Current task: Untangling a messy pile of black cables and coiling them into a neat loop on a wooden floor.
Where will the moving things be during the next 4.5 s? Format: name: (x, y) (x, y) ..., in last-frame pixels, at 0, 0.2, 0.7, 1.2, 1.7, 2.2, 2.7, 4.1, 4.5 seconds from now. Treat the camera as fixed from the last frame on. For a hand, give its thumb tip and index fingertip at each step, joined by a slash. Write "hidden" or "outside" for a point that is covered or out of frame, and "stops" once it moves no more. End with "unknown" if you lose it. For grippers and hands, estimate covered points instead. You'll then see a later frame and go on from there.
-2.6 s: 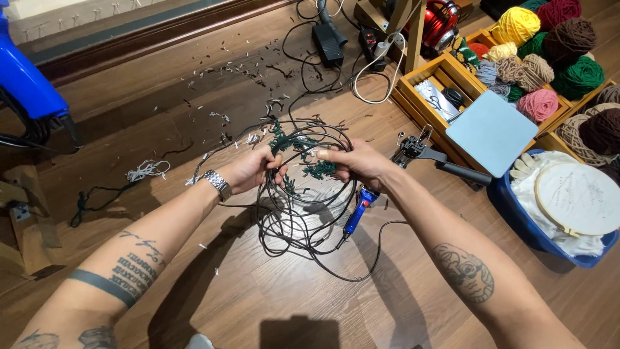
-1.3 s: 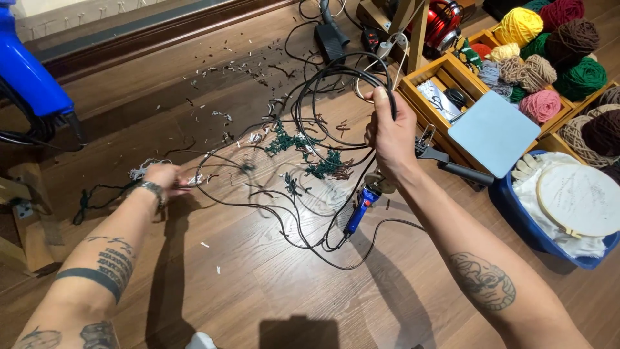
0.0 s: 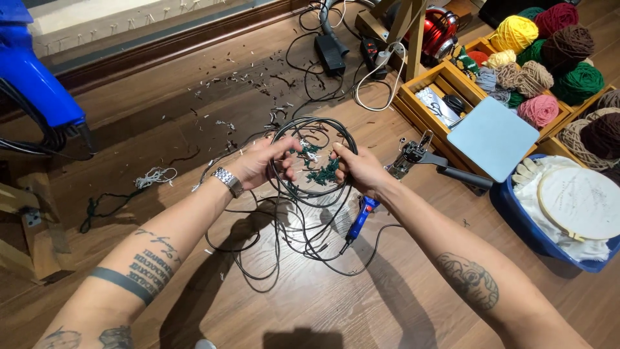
long black cable: (313, 161) (310, 161) (312, 163) (302, 161) (300, 156) (313, 158) (312, 160) (306, 156) (312, 157)
left hand: (294, 140)/(300, 148) (288, 141)/(275, 153) (292, 141)/(277, 153) (278, 126)/(279, 139) (270, 119)/(256, 137) (286, 123)/(286, 138) (284, 119)/(282, 137) (275, 112)/(270, 130) (274, 114)/(278, 141)
right hand: (334, 144)/(330, 157) (339, 143)/(341, 152) (327, 158)/(332, 138) (340, 155)/(334, 157) (341, 144)/(334, 150) (348, 121)/(351, 147) (348, 124)/(338, 133) (331, 137)/(331, 155) (344, 123)/(360, 150)

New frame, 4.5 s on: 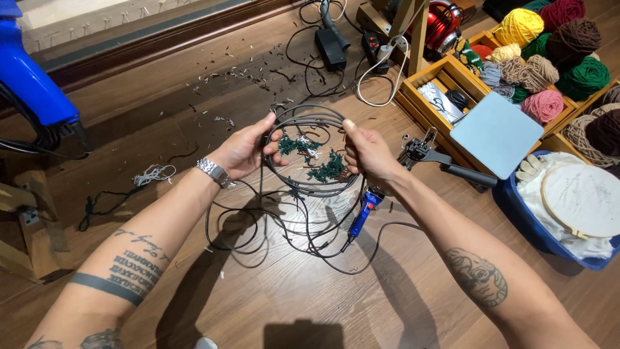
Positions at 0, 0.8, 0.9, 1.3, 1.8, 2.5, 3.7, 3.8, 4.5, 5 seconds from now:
long black cable: (312, 155) (309, 171) (311, 167) (318, 149) (316, 152) (311, 159) (309, 164) (311, 161) (312, 147) (300, 139)
left hand: (273, 111)/(278, 138) (292, 127)/(289, 148) (290, 119)/(290, 146) (283, 111)/(289, 138) (295, 122)/(299, 118) (281, 128)/(273, 141) (305, 108)/(295, 131) (305, 105)/(297, 129) (293, 94)/(284, 120) (269, 87)/(260, 114)
right hand: (345, 119)/(361, 148) (344, 121)/(332, 131) (345, 110)/(326, 133) (342, 120)/(355, 142) (333, 136)/(350, 148) (341, 147)/(354, 155) (314, 173)/(314, 180) (328, 160)/(310, 169) (312, 252)/(314, 239) (334, 180)/(325, 178)

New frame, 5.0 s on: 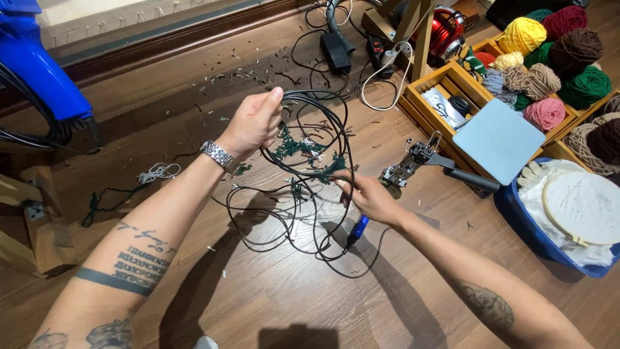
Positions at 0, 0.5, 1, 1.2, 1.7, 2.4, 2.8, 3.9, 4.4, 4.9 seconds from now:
long black cable: (306, 141) (322, 149) (326, 157) (322, 163) (321, 169) (319, 146) (329, 145) (326, 158) (329, 172) (327, 153)
left hand: (278, 89)/(268, 115) (297, 107)/(298, 129) (310, 123)/(315, 141) (310, 123)/(306, 139) (303, 126)/(286, 143) (302, 103)/(290, 128) (306, 105)/(290, 130) (301, 115)/(286, 140) (307, 137)/(292, 158) (308, 109)/(291, 133)
right hand: (339, 183)/(330, 180) (344, 171)/(337, 162) (339, 155)/(360, 110) (340, 164)/(348, 131) (340, 155)/(361, 167) (328, 169)/(332, 153) (274, 250)/(269, 247) (344, 155)/(368, 105) (347, 154)/(358, 162) (355, 141)/(376, 126)

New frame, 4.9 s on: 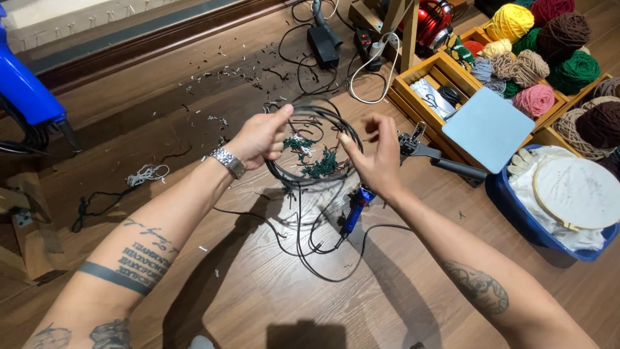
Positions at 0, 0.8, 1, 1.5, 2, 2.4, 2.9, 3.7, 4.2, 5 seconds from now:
long black cable: (312, 147) (292, 134) (281, 135) (270, 142) (275, 162) (289, 178) (298, 171) (279, 164) (267, 172) (305, 172)
left hand: (291, 104)/(275, 129) (265, 95)/(244, 116) (256, 96)/(237, 118) (250, 100)/(233, 122) (266, 123)/(238, 135) (283, 157)/(254, 154) (291, 138)/(285, 155) (266, 137)/(258, 156) (257, 152)/(240, 165) (291, 156)/(287, 142)
right hand: (340, 134)/(361, 119) (353, 294)/(353, 287) (322, 302)/(334, 294) (364, 162)/(359, 130) (345, 163)/(338, 172) (337, 145)/(326, 157) (313, 164)/(323, 162) (351, 92)/(342, 113) outside (295, 126)/(307, 144)

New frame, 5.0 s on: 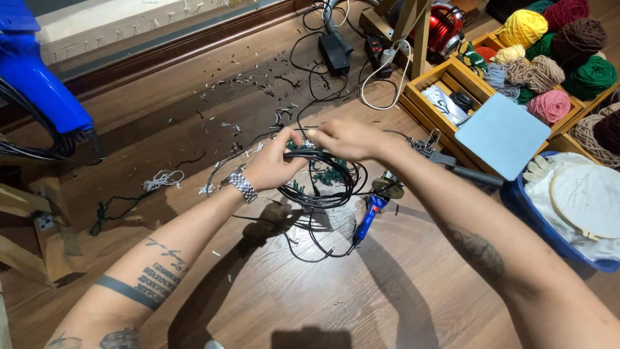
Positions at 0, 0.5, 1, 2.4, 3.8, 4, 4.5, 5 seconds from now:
long black cable: (318, 178) (309, 183) (313, 166) (307, 167) (300, 171) (303, 169) (304, 167) (324, 187)
left hand: (304, 162)/(301, 148) (300, 158)/(305, 169) (299, 145)/(306, 161) (288, 147)/(287, 151) (277, 133)/(274, 152) (282, 131)/(280, 149) (283, 130)/(282, 150) (318, 137)/(302, 161)
right hand: (309, 133)/(320, 151) (311, 166)/(299, 144) (284, 184)/(290, 195) (329, 153)/(329, 157) (313, 201)/(304, 190) (313, 209)/(308, 192) (318, 210)/(318, 199) (286, 179)/(288, 195)

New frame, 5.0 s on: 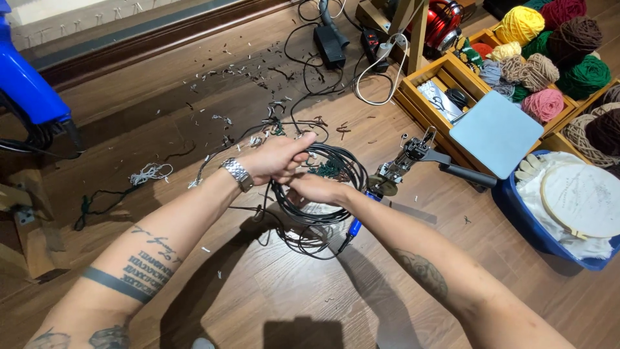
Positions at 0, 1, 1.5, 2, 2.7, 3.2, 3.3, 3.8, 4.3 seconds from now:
long black cable: (319, 184) (295, 168) (274, 155) (295, 146) (290, 154) (293, 180) (295, 183) (291, 179) (287, 177)
left hand: (314, 132)/(297, 158) (291, 124)/(275, 146) (257, 111)/(257, 137) (265, 103)/(253, 133) (253, 114)/(251, 140) (273, 118)/(279, 162) (283, 124)/(288, 166) (285, 135)/(259, 155) (285, 130)/(259, 149)
right hand: (280, 175)/(282, 192) (297, 177)/(301, 174) (280, 206)/(279, 207) (320, 195)/(315, 202) (311, 167)/(312, 159) (320, 175)/(314, 174) (320, 175)/(314, 176) (338, 165)/(333, 161) (323, 160)/(315, 152)

